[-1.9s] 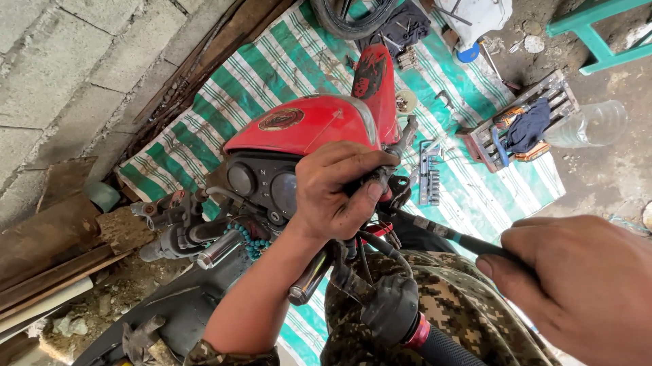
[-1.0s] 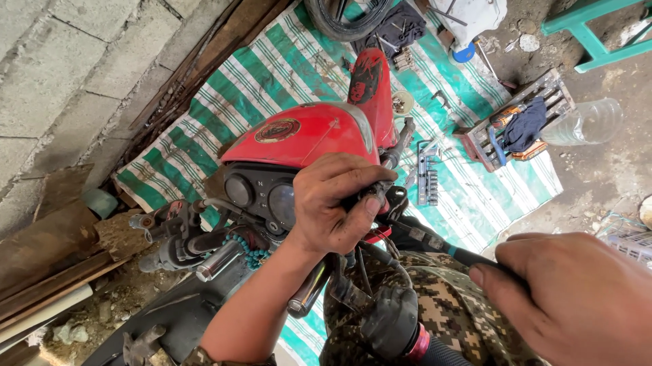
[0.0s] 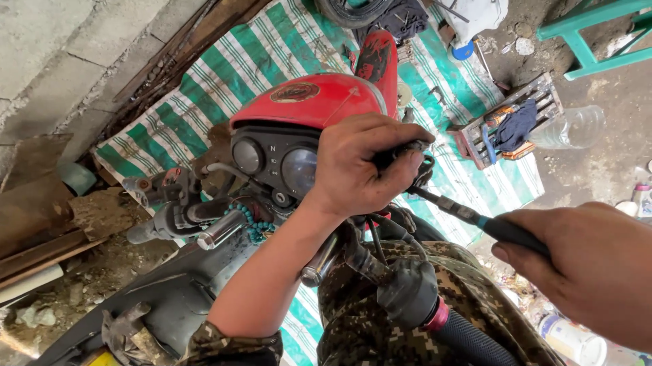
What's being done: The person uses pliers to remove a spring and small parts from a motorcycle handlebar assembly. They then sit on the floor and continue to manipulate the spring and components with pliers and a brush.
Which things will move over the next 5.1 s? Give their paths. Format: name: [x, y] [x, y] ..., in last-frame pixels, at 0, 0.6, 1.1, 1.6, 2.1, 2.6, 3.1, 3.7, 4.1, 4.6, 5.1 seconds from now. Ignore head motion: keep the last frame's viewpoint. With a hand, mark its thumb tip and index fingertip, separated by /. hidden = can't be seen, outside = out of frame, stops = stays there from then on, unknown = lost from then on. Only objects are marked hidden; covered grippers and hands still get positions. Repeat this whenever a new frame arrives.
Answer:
long-nose pliers with black and teal handles: [487, 225] [487, 222] [495, 221] [502, 222] [515, 232] [544, 216] [510, 191] [505, 181] [535, 186] [521, 195] [530, 194]
black brake master cylinder: [405, 158] [407, 158] [406, 155] [405, 154] [403, 149] [408, 161] [442, 162] [487, 180] [481, 184] stops
left hand: [417, 150]/[428, 138] [419, 152]/[429, 142] [417, 151]/[426, 136] [415, 153]/[427, 135] [416, 150]/[425, 128] [421, 162]/[436, 147] [467, 164]/[470, 140] [500, 181]/[510, 161] [491, 187]/[505, 167] [496, 192]/[504, 173] [493, 193]/[508, 175]
right hand: [493, 246]/[512, 259] [500, 247]/[522, 260] [508, 251]/[532, 263] [514, 253]/[534, 260] [559, 275]/[524, 243] [537, 266]/[521, 233] [462, 214]/[476, 196] [476, 208]/[483, 193] [483, 211]/[507, 189] [466, 207]/[496, 197] [468, 213]/[499, 201]

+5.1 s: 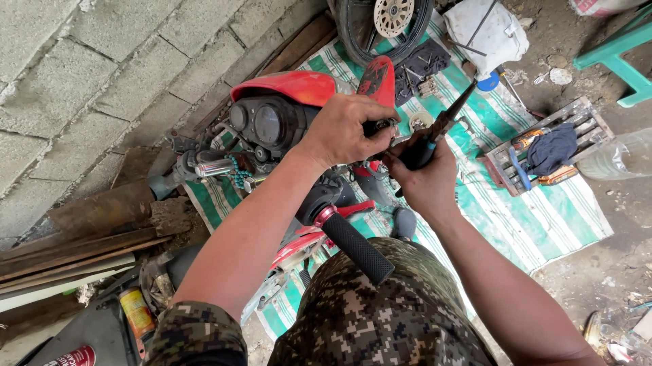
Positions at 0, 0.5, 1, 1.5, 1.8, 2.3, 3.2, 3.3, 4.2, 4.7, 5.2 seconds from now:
long-nose pliers with black and teal handles: [433, 138] [433, 129] [411, 180] [380, 172] [378, 168] [385, 178] [463, 182] [469, 178] [482, 181] [515, 196] [521, 199]
small piston with coil spring: hidden hidden hidden hidden hidden hidden [452, 135] [464, 132] [460, 146] [480, 170] [483, 173]
black brake master cylinder: [378, 127] [373, 120] [366, 107] [366, 106] [365, 106] [368, 105] [366, 109] [367, 112] [382, 172] [378, 198] [382, 192]
left hand: [391, 131]/[400, 116] [391, 121]/[395, 105] [380, 106]/[386, 90] [378, 105]/[386, 92] [378, 103]/[385, 91] [384, 104]/[388, 91] [380, 106]/[385, 94] [381, 110]/[386, 100] [394, 174]/[395, 160] [390, 205]/[390, 187] [390, 201]/[390, 182]
right hand: [385, 157]/[409, 146] [386, 152]/[409, 139] [390, 198]/[407, 182] [362, 190]/[379, 172] [362, 183]/[375, 173] [366, 189]/[377, 184] [437, 194]/[444, 188] [447, 187]/[455, 181] [466, 203]/[470, 194] [490, 225]/[499, 211] [500, 227]/[515, 220]

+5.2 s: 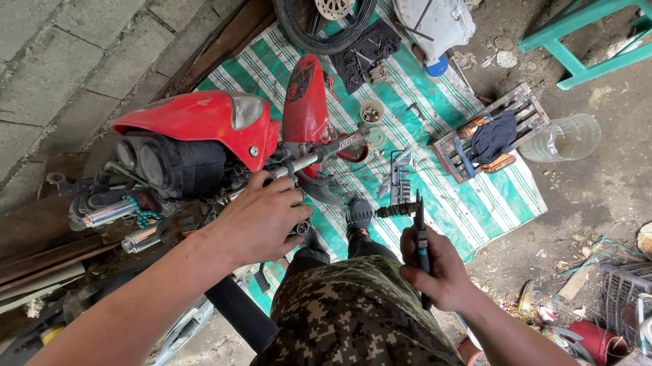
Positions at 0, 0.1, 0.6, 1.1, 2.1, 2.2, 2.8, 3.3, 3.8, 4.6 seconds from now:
long-nose pliers with black and teal handles: [421, 242] [422, 242] [421, 245] [416, 245] [409, 236] [409, 237] [412, 227] [405, 249] [423, 300] [542, 219]
small piston with coil spring: [387, 212] [388, 212] [387, 213] [382, 212] [374, 205] [373, 204] [377, 197] [368, 212] [394, 245] [483, 179]
black brake master cylinder: [297, 225] [299, 224] [302, 225] [302, 226] [296, 215] [298, 215] [295, 207] stops
left hand: [301, 240]/[300, 219] [300, 239]/[300, 217] [297, 236]/[298, 217] [296, 237]/[301, 215] [283, 197]/[313, 182] [281, 196]/[310, 179] [273, 185]/[299, 162] outside [342, 346]/[353, 328] [469, 215]/[459, 202]
right hand: [399, 272]/[414, 264] [402, 275]/[414, 263] [402, 278]/[412, 264] [397, 277]/[407, 262] [391, 265]/[400, 255] [391, 264]/[400, 254] [398, 257]/[406, 246] [389, 281]/[397, 268] [410, 327]/[418, 311] [557, 248]/[543, 235]

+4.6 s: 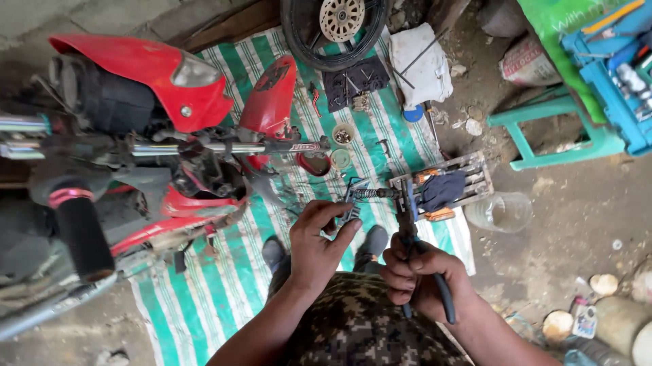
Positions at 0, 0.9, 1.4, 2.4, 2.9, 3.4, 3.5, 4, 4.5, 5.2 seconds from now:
long-nose pliers with black and teal handles: [412, 242] [400, 265] [391, 282] [409, 272] [444, 220] [429, 214] [425, 215] [400, 221] [408, 223] [422, 229]
small piston with coil spring: [375, 193] [366, 221] [355, 248] [371, 239] [360, 238] [355, 243] [356, 245] [347, 239] [347, 245] [346, 252]
left hand: [355, 223]/[352, 210] [362, 238]/[346, 215] [352, 261]/[338, 241] [362, 238]/[350, 234] [368, 244]/[349, 234] [364, 249]/[353, 237] [364, 253]/[353, 237] [345, 247]/[343, 232] [346, 250]/[342, 238] [347, 258]/[341, 246]
right hand: [413, 269]/[411, 258] [376, 298]/[388, 285] [364, 316]/[378, 305] [390, 312]/[394, 291] [411, 247]/[417, 226] [396, 243]/[408, 225] [397, 241]/[409, 225] [385, 240]/[390, 226] [386, 242]/[396, 228] [385, 255]/[402, 241]

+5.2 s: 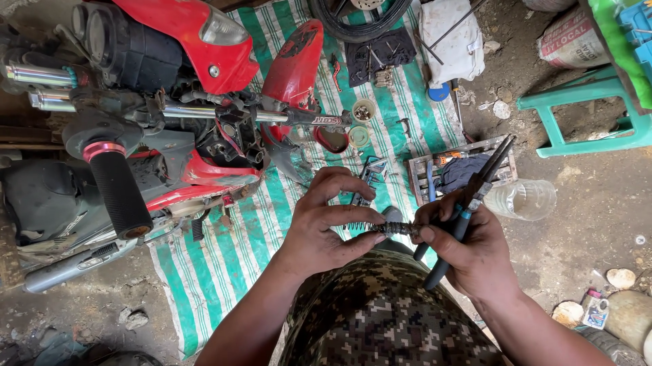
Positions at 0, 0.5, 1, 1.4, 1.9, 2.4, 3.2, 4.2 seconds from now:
long-nose pliers with black and teal handles: [467, 208] [463, 210] [456, 207] [454, 205] [439, 191] [409, 188] [392, 175] [403, 151]
small piston with coil spring: [383, 228] [378, 231] [383, 225] [385, 219] [385, 194] [366, 181] [397, 163] [396, 138]
dark navy rag: [461, 172] [461, 172] [461, 172] [461, 172] [461, 172] [461, 172] [461, 172] [475, 115]
left hand: [386, 233]/[382, 221] [382, 238]/[375, 224] [375, 226]/[377, 221] [379, 219]/[381, 215] [370, 194]/[357, 159] [369, 186]/[365, 184] [398, 156]/[401, 159] [398, 138]/[402, 141]
right hand: [423, 234]/[443, 220] [419, 237]/[440, 223] [414, 230]/[434, 214] [416, 226]/[437, 215] [406, 207]/[423, 196] [382, 194]/[396, 190] [394, 188]/[400, 174] [498, 104]/[493, 106]

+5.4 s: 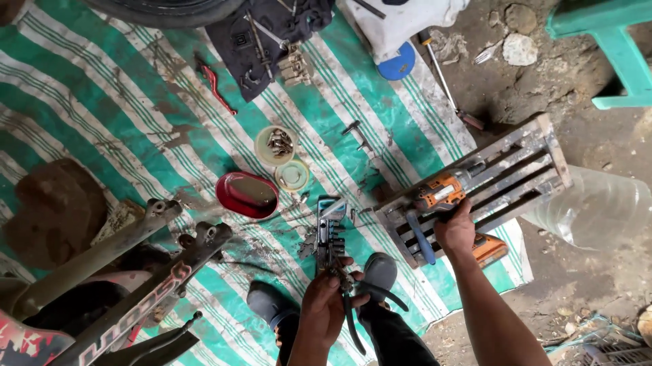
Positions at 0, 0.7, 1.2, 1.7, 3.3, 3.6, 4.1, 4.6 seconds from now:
long-nose pliers with black and teal handles: [348, 290] [314, 278] [342, 280] [338, 280] [326, 325] [325, 331] [308, 304] [294, 276]
small piston with coil spring: [341, 277] [312, 267] [336, 268] [334, 271] [323, 313] [325, 322] [309, 308] [301, 291]
orange cordless impact driver: [455, 213] [364, 161] stops
wire brush with blue handle: [420, 236] [418, 230] [418, 226] [473, 199] [418, 363] [461, 351] [376, 239] [341, 224]
small slatted wooden stool: [475, 189] [475, 189] [475, 189] [478, 186] [434, 337] [414, 343] outside hidden
left hand: [335, 275]/[346, 263] [302, 271]/[315, 258] [333, 271]/[343, 258] [329, 272]/[339, 260] [326, 327]/[336, 315] [325, 332]/[335, 322] [321, 306]/[321, 301] [306, 298]/[305, 289]
right hand: [444, 219]/[459, 203] [366, 168]/[351, 148] [410, 240]/[436, 222] [456, 192]/[477, 207] [395, 351]/[409, 353] [442, 342]/[441, 352] [364, 256]/[369, 252] [334, 235]/[334, 233]

